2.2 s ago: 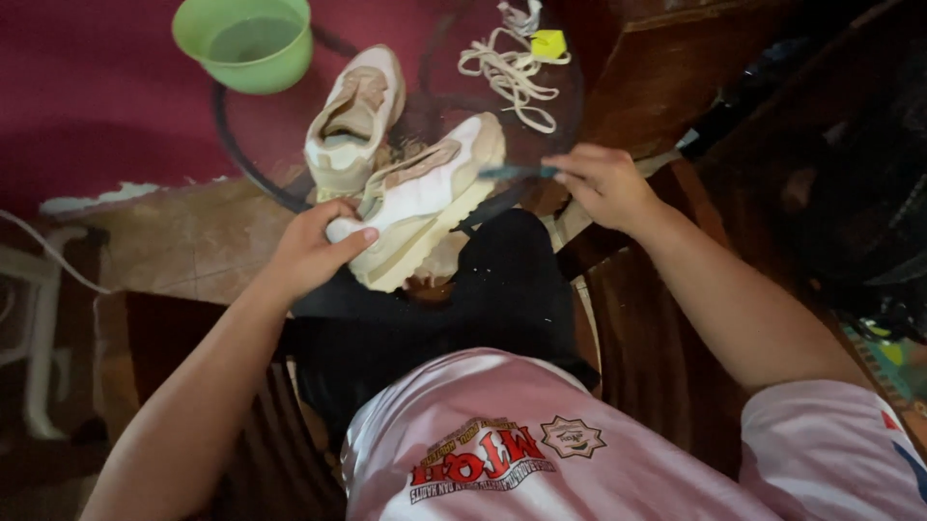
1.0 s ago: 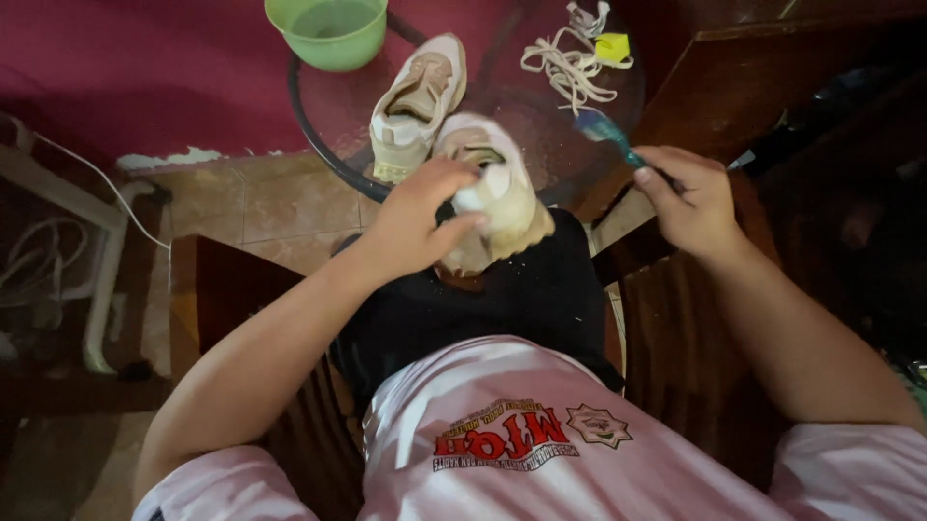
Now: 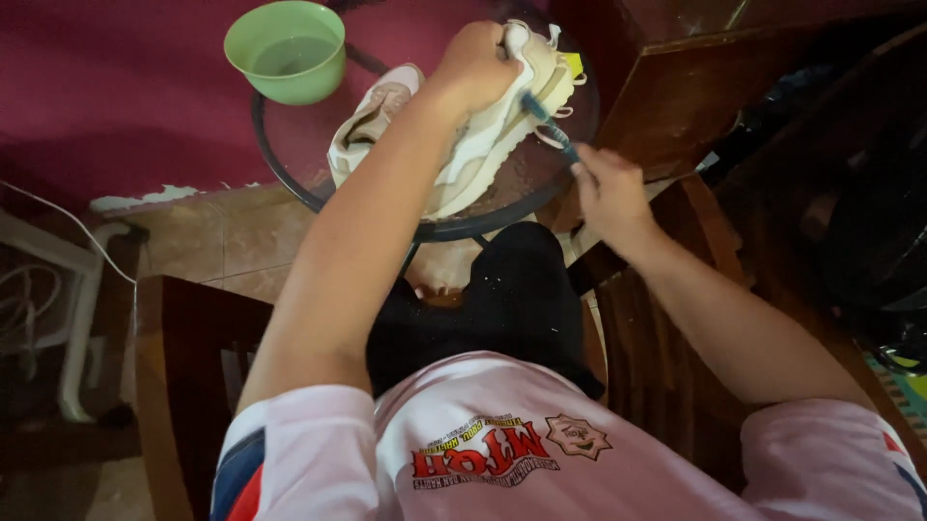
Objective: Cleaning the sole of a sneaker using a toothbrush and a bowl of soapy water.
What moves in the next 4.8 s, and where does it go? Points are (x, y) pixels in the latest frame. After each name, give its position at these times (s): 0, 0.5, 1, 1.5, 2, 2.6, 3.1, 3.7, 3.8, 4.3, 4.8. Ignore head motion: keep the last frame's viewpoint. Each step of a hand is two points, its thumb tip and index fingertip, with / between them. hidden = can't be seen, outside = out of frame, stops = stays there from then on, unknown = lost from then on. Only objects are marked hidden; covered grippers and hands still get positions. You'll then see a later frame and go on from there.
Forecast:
white and beige sneaker: (495, 127) (544, 131) (520, 150) (496, 157) (472, 156) (455, 150) (458, 154) (454, 179) stops
blue toothbrush: (558, 135) (548, 175) (547, 189) (558, 177) (492, 205) (530, 166) (509, 181) (521, 163) (488, 191) (506, 170) (482, 195)
left hand: (515, 63)/(516, 59) (559, 98)/(567, 69) (496, 170)/(504, 126) (453, 214)/(438, 155) (424, 194)/(404, 176) (406, 178)/(403, 181) (407, 187)/(405, 160) (386, 192)/(398, 189) (384, 193)/(398, 191) (383, 198)/(398, 200) (385, 199)/(386, 176)
right hand: (578, 169)/(569, 147) (577, 193)/(562, 184) (580, 201)/(570, 211) (585, 196)/(573, 179) (518, 228)/(512, 208) (554, 192)/(547, 176) (539, 201)/(527, 184) (546, 193)/(536, 169) (509, 220)/(500, 197) (525, 195)/(515, 180) (501, 221)/(498, 205)

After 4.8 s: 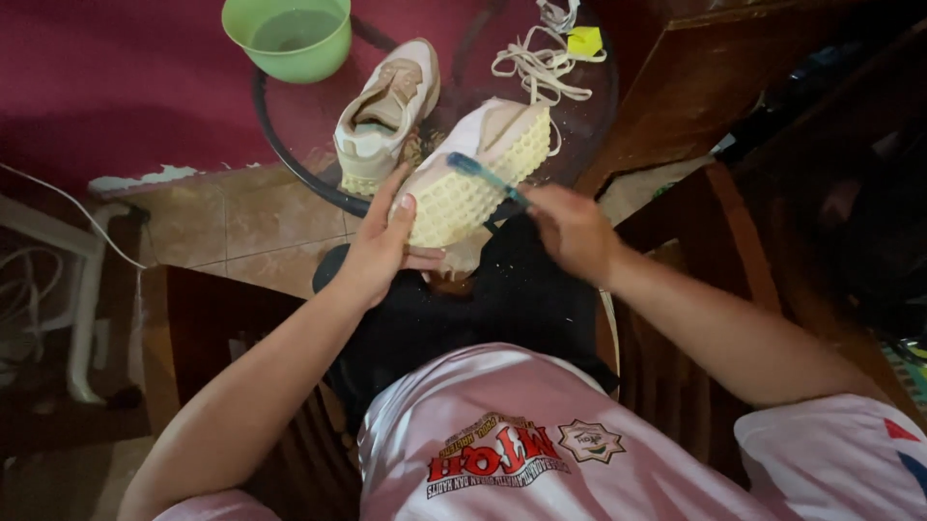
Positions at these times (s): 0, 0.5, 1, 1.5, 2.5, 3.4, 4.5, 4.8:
blue toothbrush: (501, 184) (523, 159) (460, 240) (465, 229) (466, 219) (458, 240) (470, 236) (481, 216)
right hand: (521, 211)/(518, 195) (548, 190)/(538, 173) (515, 254)/(488, 239) (525, 247)/(502, 233) (531, 240)/(497, 217) (521, 252)/(496, 226) (529, 244)/(500, 228) (547, 235)/(510, 213)

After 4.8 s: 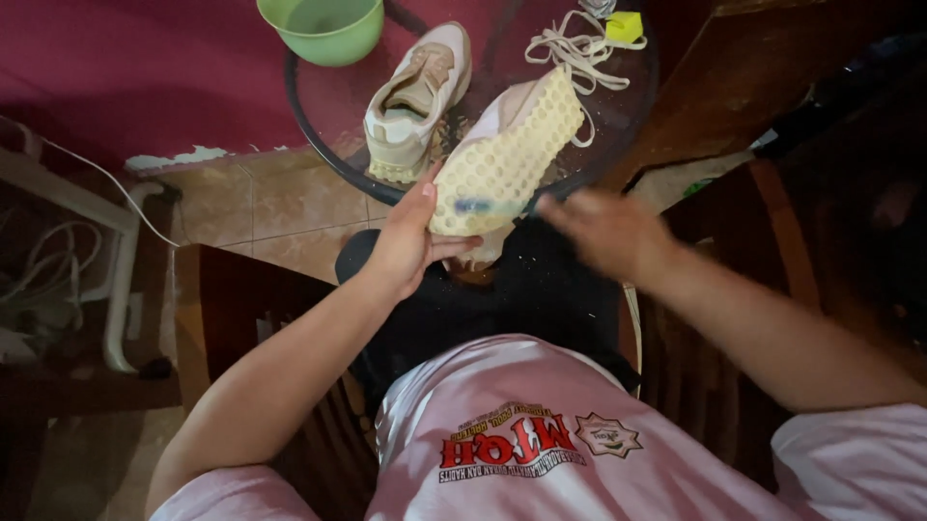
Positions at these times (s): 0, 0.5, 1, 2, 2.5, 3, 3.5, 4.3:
blue toothbrush: (510, 207) (505, 218) (506, 203) (522, 180) (548, 151) (510, 220) (577, 184) (570, 177)
left hand: (429, 179)/(441, 161) (437, 178)/(446, 159) (446, 191)/(451, 166) (443, 189)/(443, 161) (440, 189)/(446, 162) (436, 186)/(442, 158) (423, 178)/(433, 156) (408, 171)/(419, 156)
right hand: (577, 229)/(540, 205) (575, 219)/(536, 206) (574, 227)/(543, 206) (579, 196)/(554, 175) (590, 184)/(568, 158) (566, 222)/(543, 211) (626, 188)/(605, 176) (615, 188)/(594, 171)

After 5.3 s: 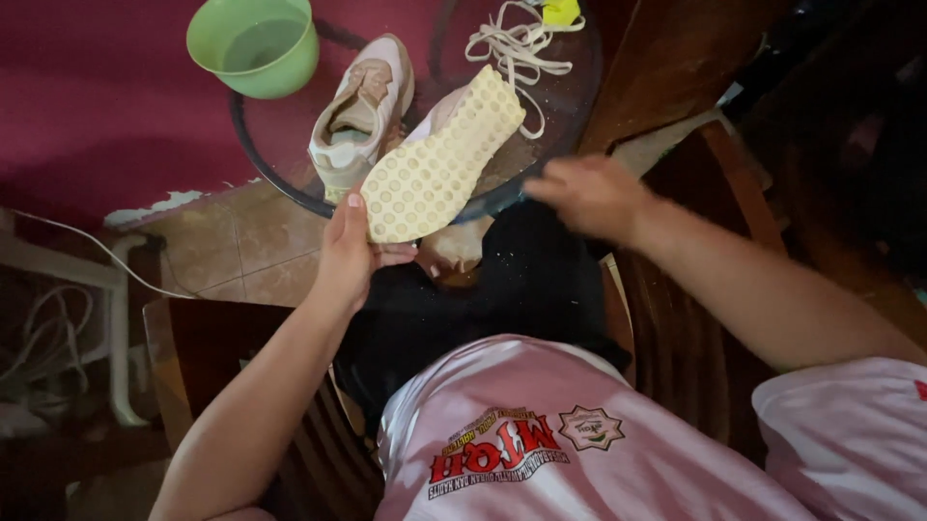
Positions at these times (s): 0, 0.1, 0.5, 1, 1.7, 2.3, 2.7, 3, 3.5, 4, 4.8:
white and beige sneaker: (440, 159) (441, 158) (441, 160) (444, 160) (442, 160) (446, 163) (449, 163) (454, 167) (460, 166) (456, 165) (452, 160)
blue toothbrush: (501, 200) (523, 169) (521, 175) (492, 200) (505, 184) (480, 184) (484, 169) (479, 189) (469, 187) (510, 138) (523, 132)
left hand: (349, 193)/(365, 179) (350, 194)/(365, 180) (350, 195)/(366, 181) (350, 194)/(370, 184) (355, 199)/(372, 182) (357, 200)/(372, 180) (366, 203)/(375, 181) (372, 204)/(382, 180) (380, 209)/(385, 183) (375, 206)/(383, 183) (363, 200)/(375, 177)
right hand: (560, 179)/(532, 171) (571, 165)/(549, 158) (562, 170)/(547, 164) (544, 192)/(524, 189) (542, 193)/(533, 192) (520, 195)/(507, 193) (522, 187)/(506, 169) (523, 201)/(503, 194) (512, 199)/(503, 191) (540, 157)/(527, 146) (547, 158)/(536, 143)

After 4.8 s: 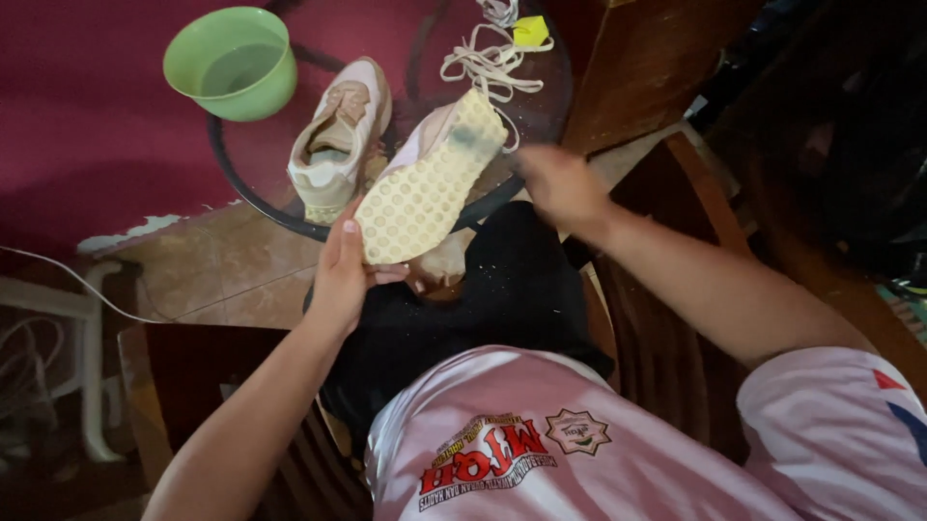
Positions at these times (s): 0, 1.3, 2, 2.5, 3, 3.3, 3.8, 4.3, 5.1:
blue toothbrush: (498, 149) (542, 124) (532, 140) (508, 168) (507, 162) (527, 130) (515, 130) (521, 120) (526, 136)
left hand: (344, 220)/(355, 197) (359, 228)/(365, 196) (327, 216)/(351, 204) (324, 215)/(350, 211) (325, 217)/(351, 211) (324, 218)/(351, 210) (334, 220)/(351, 199) (335, 223)/(348, 198) (327, 224)/(346, 203)
right hand: (523, 173)/(511, 159) (576, 143)/(566, 130) (566, 154)/(552, 136) (536, 176)/(529, 160) (548, 178)/(529, 165) (552, 147)/(542, 138) (537, 146)/(529, 132) (540, 141)/(532, 126) (552, 160)/(541, 149)

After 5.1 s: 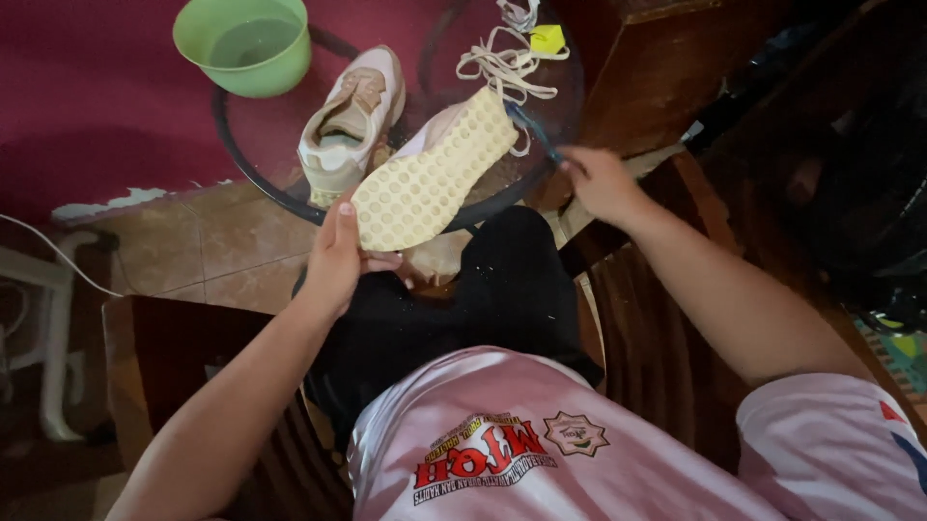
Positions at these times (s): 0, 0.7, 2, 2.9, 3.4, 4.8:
white and beige sneaker: (433, 171) (431, 171) (438, 173) (446, 178) (448, 179) (454, 178)
blue toothbrush: (539, 137) (460, 232) (491, 196) (467, 195) (439, 238) (516, 161)
left hand: (339, 203)/(356, 184) (346, 204)/(367, 190) (354, 205)/(373, 190) (374, 211)/(382, 188) (365, 209)/(393, 194) (393, 221)/(390, 196)
right hand: (563, 164)/(552, 151) (511, 249)/(494, 221) (543, 209)/(518, 183) (528, 216)/(488, 207) (501, 254)/(470, 240) (574, 179)/(534, 162)

